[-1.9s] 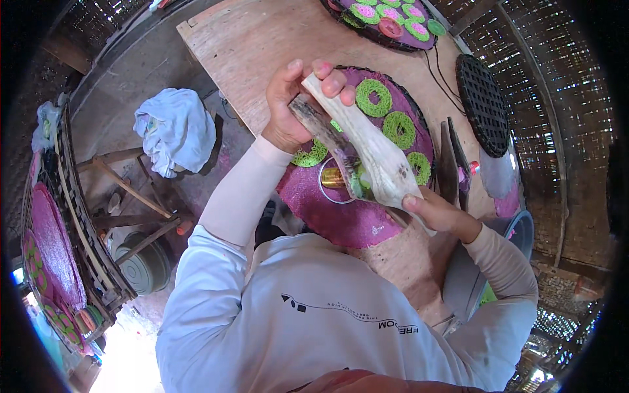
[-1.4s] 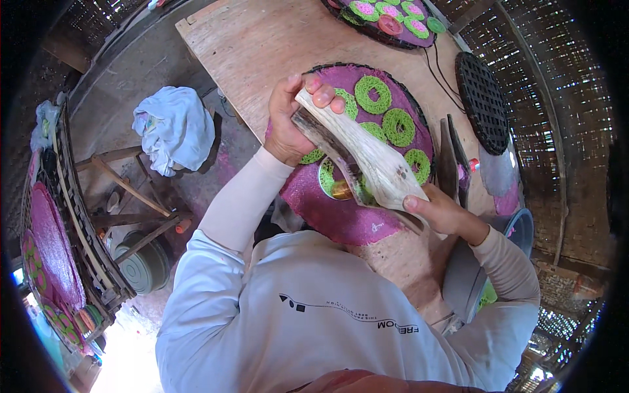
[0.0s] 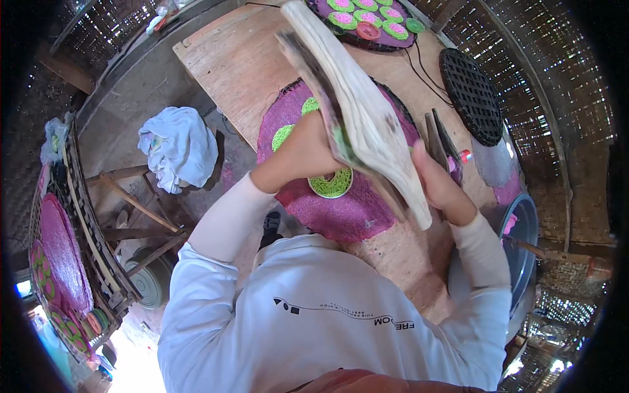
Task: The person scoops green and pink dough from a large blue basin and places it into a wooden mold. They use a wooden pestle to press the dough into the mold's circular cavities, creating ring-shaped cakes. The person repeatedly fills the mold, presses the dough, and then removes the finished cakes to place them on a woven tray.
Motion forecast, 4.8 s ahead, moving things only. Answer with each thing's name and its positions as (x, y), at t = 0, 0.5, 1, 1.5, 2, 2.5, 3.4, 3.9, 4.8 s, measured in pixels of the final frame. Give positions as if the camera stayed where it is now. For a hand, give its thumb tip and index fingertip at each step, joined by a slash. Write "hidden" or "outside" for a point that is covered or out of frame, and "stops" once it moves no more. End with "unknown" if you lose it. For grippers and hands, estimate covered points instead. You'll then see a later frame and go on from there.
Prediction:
pale wooden press handle with white plunger: (369, 118) (270, 100) (336, 104) (455, 165) (399, 165) (410, 169) (394, 166) (412, 163) (339, 105)
wooden press mold with brass tube: (342, 142) (263, 143) (320, 142) (430, 176) (378, 174) (392, 181) (375, 180) (389, 158) hidden
white ring mold: (330, 178) (333, 174) (375, 183) stops
left hand: (359, 167)/(360, 118) (291, 139)/(279, 114) (350, 144)/(341, 110) (395, 49)/(429, 61) (346, 74)/(344, 96) (361, 89)/(352, 108) (348, 84)/(373, 96) (363, 177)/(362, 170) (356, 144)/(352, 113)
right hand: (395, 160)/(379, 167) (347, 202)/(339, 146) (394, 192)/(399, 143) (472, 210)/(438, 212) (412, 187)/(409, 211) (426, 191)/(435, 216) (413, 200)/(411, 207) (420, 201)/(414, 204) (390, 193)/(391, 172)

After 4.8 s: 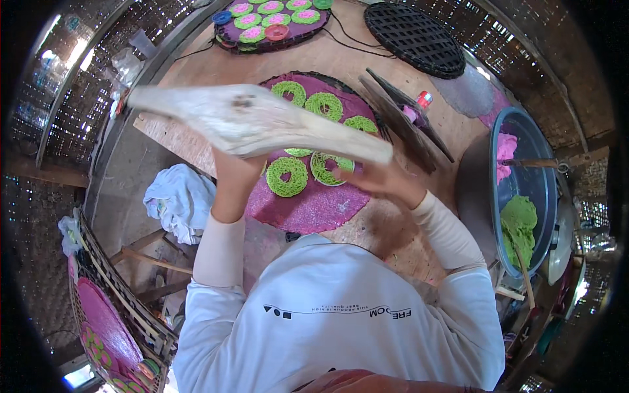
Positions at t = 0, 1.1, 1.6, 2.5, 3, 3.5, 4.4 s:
pale wooden press handle with white plunger: (246, 118) (200, 157) (338, 240) (519, 212) (542, 154) (498, 109) (481, 103)
wooden press mold with brass tube: hidden (188, 184) (275, 191) (444, 267) (514, 219) (480, 166) (460, 130)
white ring mold: (332, 165) (319, 205) hidden hidden hidden hidden (322, 202)
wooden spatula with green dough: (524, 275) (524, 275) (524, 275) (524, 275) (517, 245) (560, 221) (537, 236)
left hand: (276, 142)/(261, 118) (226, 165)/(206, 150) (328, 242)/(350, 210) (478, 255)/(492, 230) (538, 182)/(534, 145) (503, 132)/(478, 90) (480, 108)/(459, 69)
right hand: (342, 170)/(337, 150) (315, 226)/(331, 181) (446, 84)/(418, 59) (567, 231)/(560, 226) (515, 255)/(519, 254) (539, 215)/(539, 216) (518, 239)/(518, 238)

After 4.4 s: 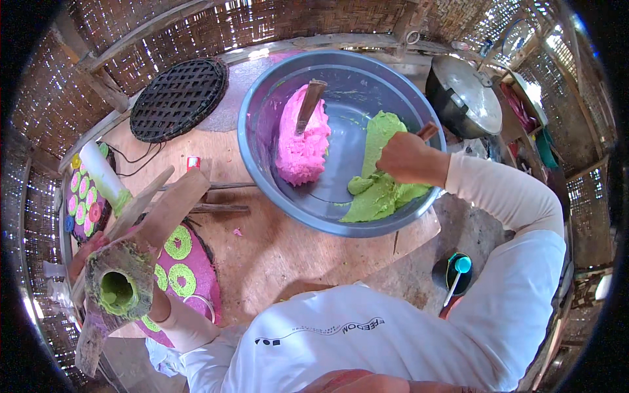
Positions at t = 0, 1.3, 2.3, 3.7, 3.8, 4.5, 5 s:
pale wooden press handle with white plunger: (133, 211) (142, 205) (117, 197) (148, 326) (144, 330) (159, 298) (153, 316)
wooden press mold with brass tube: (118, 287) (198, 237) (149, 201) (157, 344) (159, 345) (180, 313) (169, 337)
wooden spatula with green dough: (413, 144) (247, 291) (253, 251) (417, 213) stops
left hand: (115, 247)/(89, 247) (212, 236)/(190, 221) (167, 199)/(141, 192) (181, 345)/(156, 333) (183, 347)/(158, 335) (196, 328)/(175, 304) (99, 332)/(92, 318)
right hand: (396, 166)/(395, 165) (292, 290)/(254, 268) (305, 268)/(293, 247) (179, 368)/(131, 291) (178, 372)/(126, 295) (192, 338)/(201, 316) (186, 302)/(213, 296)

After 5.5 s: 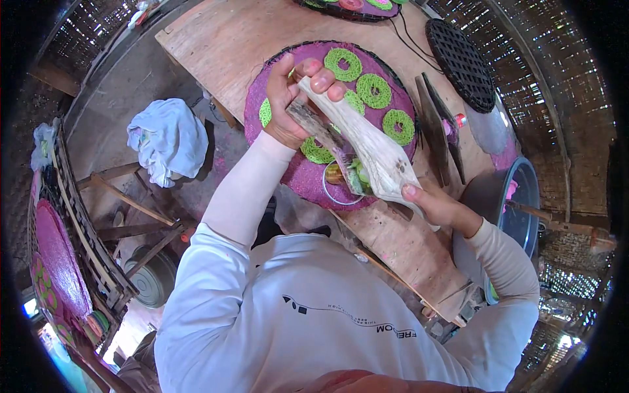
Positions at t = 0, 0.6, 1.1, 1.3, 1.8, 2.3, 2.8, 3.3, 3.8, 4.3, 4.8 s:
pale wooden press handle with white plunger: (378, 157) (391, 160) (357, 161) (376, 164) (386, 111) (160, 99) (210, 101) outside (233, 5) (225, 7) (225, 7)
wooden press mold with brass tube: (349, 167) (367, 174) (334, 176) (351, 179) (348, 141) (172, 140) (208, 140) (222, 19) (228, 21) (216, 27) (216, 27)
white ring mold: (344, 184) (344, 184) (344, 184) (344, 184) (344, 184) (346, 183) (416, 210) (412, 215) stops
dark wooden press handle with white plunger: (444, 120) (444, 120) (444, 120) (444, 120) (444, 120) (444, 120) (444, 120) (444, 118) (460, 128) (413, 150) (378, 162)
dark wooden press mold with red tube: (432, 130) (432, 130) (432, 130) (432, 130) (432, 130) (432, 130) (432, 130) (429, 123) (447, 121) (375, 155) (354, 176)
left hand: (284, 57)/(304, 71) (307, 65)/(313, 86) (275, 64)/(277, 85) (288, 68)/(303, 82) (375, 163)/(375, 106) (198, 130)/(190, 123) (235, 141)/(224, 119) (239, 26)/(234, 28) (231, 33)/(220, 20) (314, 6)/(375, 25) (317, 66)/(319, 91)
right hand: (403, 186)/(387, 190) (415, 188)/(418, 206) (380, 193)/(395, 207) (398, 196)/(407, 211) (428, 159)/(392, 163) (345, 204)/(351, 144) (410, 224)/(431, 182) (435, 156)/(461, 141) (442, 151)/(458, 146) (437, 182)/(396, 189) (405, 174)/(385, 204)

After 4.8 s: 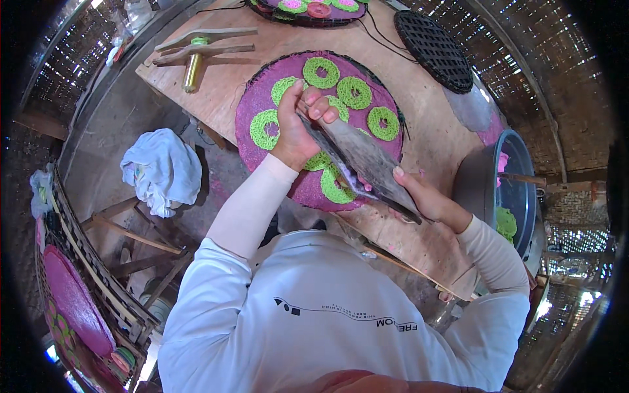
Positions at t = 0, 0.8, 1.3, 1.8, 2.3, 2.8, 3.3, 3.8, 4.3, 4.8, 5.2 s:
dark wooden press handle with white plunger: (369, 160) (391, 120) (374, 125) (358, 110) (324, 123) (289, 95) (273, 104) (272, 85) (345, 146) (470, 242) (508, 153)
dark wooden press mold with red tube: (349, 177) (374, 142) (361, 144) (343, 131) (317, 147) (285, 121) (274, 127) (269, 113) (279, 141) (333, 172) (394, 153)
left hand: (297, 79)/(303, 103) (322, 36)/(329, 59) (314, 54)/(319, 72) (274, 25)/(286, 47) (245, 66)/(255, 85) (194, 41)/(206, 61) (190, 66)/(199, 84) (153, 65)/(198, 37) (353, 141)/(355, 101) (337, 219)/(365, 185) (429, 160)/(435, 128)
right hand: (396, 166)/(383, 198) (418, 129)/(402, 165) (398, 130)/(400, 170) (386, 115)/(375, 152) (350, 128)/(366, 159) (321, 97)/(334, 132) (302, 102)/(328, 128) (301, 91)/(314, 121) (386, 29)/(383, 12) (450, 233)/(474, 199) (552, 178)/(543, 175)

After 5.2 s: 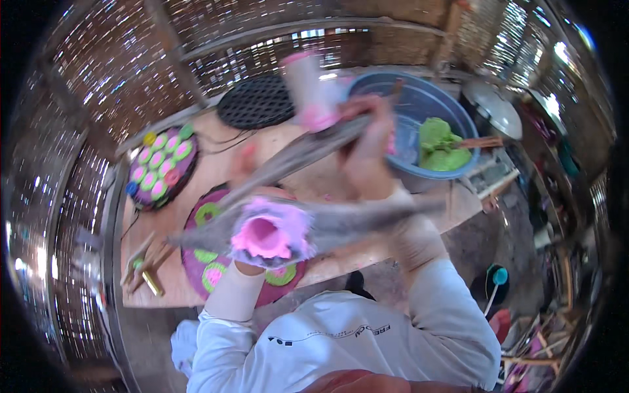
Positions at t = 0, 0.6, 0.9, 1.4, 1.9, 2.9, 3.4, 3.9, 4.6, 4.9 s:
dark wooden press handle with white plunger: (310, 147) (291, 89) (262, 98) (250, 124) (237, 134) (304, 106) (261, 110) (264, 108) (250, 151) (222, 185)
dark wooden press mold with red tube: (267, 233) (281, 154) (257, 156) (250, 180) (236, 194) (327, 137) (280, 128) (292, 132) (193, 160) (153, 223)
wooden spatula with pink dough: (394, 93) (413, 104) (419, 71) (401, 81) (404, 105) (418, 119) (386, 132) (354, 155) (396, 143) (416, 156)
left hand: (281, 217)/(270, 190) (255, 131)/(253, 122) (219, 132)/(216, 131) (223, 161)/(221, 151) (244, 181)/(223, 166) (335, 117)/(311, 114) (297, 126)/(278, 116) (268, 110)/(276, 110) (225, 149)/(201, 139) (189, 210)/(165, 196)
right hand: (371, 93)/(360, 105) (392, 123)/(394, 123) (405, 86)/(406, 87) (390, 99)/(390, 99) (388, 131)/(389, 130) (418, 123)/(413, 116) (424, 153)/(419, 136) (384, 169)/(383, 158) (391, 148)/(389, 143) (320, 199)/(318, 195)

